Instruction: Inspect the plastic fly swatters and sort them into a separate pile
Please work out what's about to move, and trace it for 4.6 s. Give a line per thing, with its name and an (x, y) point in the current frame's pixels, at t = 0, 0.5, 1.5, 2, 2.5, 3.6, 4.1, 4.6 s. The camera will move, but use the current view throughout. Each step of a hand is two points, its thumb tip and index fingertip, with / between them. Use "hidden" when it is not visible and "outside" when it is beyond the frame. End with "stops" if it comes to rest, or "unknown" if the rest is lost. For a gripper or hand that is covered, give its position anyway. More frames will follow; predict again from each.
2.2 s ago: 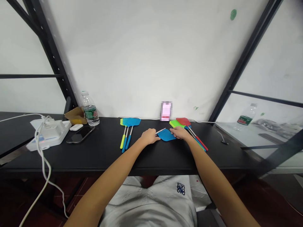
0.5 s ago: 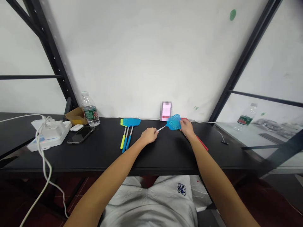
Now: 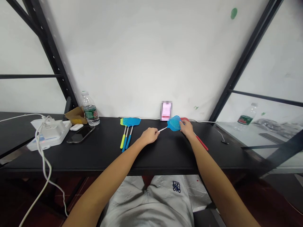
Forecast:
blue fly swatter head: (174, 124) (175, 123) (176, 121) (176, 119) (176, 118) (178, 118) (179, 119) (200, 120)
left hand: (159, 132)/(157, 136) (161, 132)/(158, 137) (163, 132)/(160, 138) (165, 132)/(160, 138) (164, 131)/(162, 136) (166, 132)/(163, 139) (165, 131)/(162, 138) (157, 130)/(154, 135)

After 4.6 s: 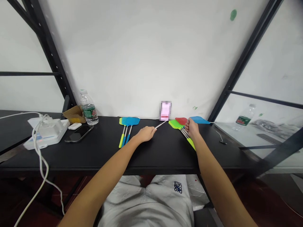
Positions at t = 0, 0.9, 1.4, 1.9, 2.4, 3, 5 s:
blue fly swatter head: (199, 120) (181, 118) (181, 117) (181, 116) (180, 117) (179, 119) hidden
blue telescopic swatter handle: (156, 127) (161, 131) (161, 131) (162, 131) (161, 132) (162, 131) (164, 129)
left hand: (157, 129)/(154, 135) (163, 132)/(159, 137) (163, 133)/(159, 137) (164, 132)/(160, 140) (163, 133)/(159, 137) (163, 133)/(159, 137) (159, 132)/(156, 135)
right hand: (188, 116)/(190, 122) (174, 118)/(171, 124) (174, 119)/(171, 125) (174, 118)/(170, 124) (173, 119)/(170, 125) (171, 121)/(168, 126) unknown

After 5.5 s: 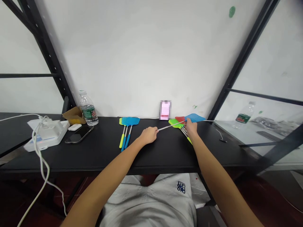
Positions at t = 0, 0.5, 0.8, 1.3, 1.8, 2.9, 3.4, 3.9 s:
blue fly swatter head: (195, 118) (193, 116) (190, 116) (179, 116) (181, 114) (183, 113) (183, 113) (186, 112)
left hand: (158, 131)/(156, 134) (155, 130)/(155, 133) (156, 130)/(155, 134) (159, 131)/(159, 135) (163, 133)/(161, 134) (163, 133)/(161, 136) (164, 134)/(162, 137) (165, 131)/(162, 136)
right hand: (187, 119)/(187, 122) (185, 116)/(188, 122) (182, 116)/(182, 120) (172, 118)/(174, 125) (168, 119)/(169, 125) (170, 119)/(170, 125) (170, 119)/(170, 124) (174, 117)/(176, 123)

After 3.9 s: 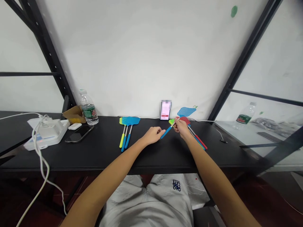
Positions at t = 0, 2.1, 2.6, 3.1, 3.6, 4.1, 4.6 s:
blue fly swatter head: (186, 112) (182, 120) stops
blue telescopic swatter handle: (168, 131) (197, 140) stops
blue fly swatter head: (134, 120) (134, 119) (135, 120) (144, 117) (154, 115) (163, 126) (164, 126)
blue telescopic swatter handle: (129, 137) hidden (135, 139) (137, 140) (140, 140) (154, 133) (155, 134)
left hand: (165, 131)/(162, 136) (135, 128)/(132, 125) (139, 129)/(136, 127) unknown
right hand: (175, 117)/(176, 123) (151, 129)/(152, 133) (151, 129)/(153, 134) (151, 129)/(153, 134) (162, 119)/(160, 123) (170, 119)/(170, 121) (170, 118)/(169, 121)

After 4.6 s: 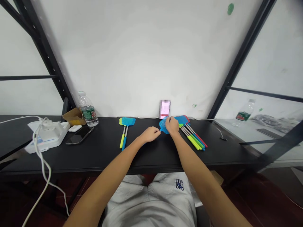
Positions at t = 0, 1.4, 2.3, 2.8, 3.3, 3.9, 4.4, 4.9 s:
blue telescopic swatter handle: (154, 134) (154, 134) (155, 134) (156, 133) (152, 131) (145, 134) (157, 126) (158, 126)
left hand: (160, 132)/(154, 135) (159, 134)/(157, 138) (161, 131)/(156, 136) (162, 131)/(156, 137) (155, 128)/(154, 132) (153, 124)/(153, 127) (157, 127)/(156, 130) (159, 127)/(158, 130)
right hand: (169, 117)/(169, 120) (168, 120)/(168, 125) (170, 118)/(168, 121) (174, 117)/(171, 121) (169, 122)/(169, 124) (153, 121)/(155, 128) (163, 116)/(164, 122) (171, 116)/(168, 120)

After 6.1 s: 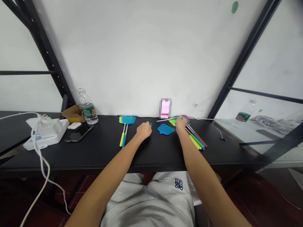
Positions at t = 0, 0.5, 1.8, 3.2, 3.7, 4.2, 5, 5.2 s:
blue telescopic swatter handle: (151, 124) (157, 127) (154, 129) (159, 124) (159, 126) (159, 126) (156, 126) (156, 126)
left hand: (151, 126)/(149, 128) (160, 131)/(155, 132) (155, 131)/(152, 132) (157, 125)/(154, 129) (159, 128)/(157, 130) (159, 127)/(157, 130) (158, 126)/(156, 130) (158, 129)/(155, 131)
right hand: (181, 117)/(176, 119) (163, 120)/(164, 124) (159, 128)/(167, 126) unknown

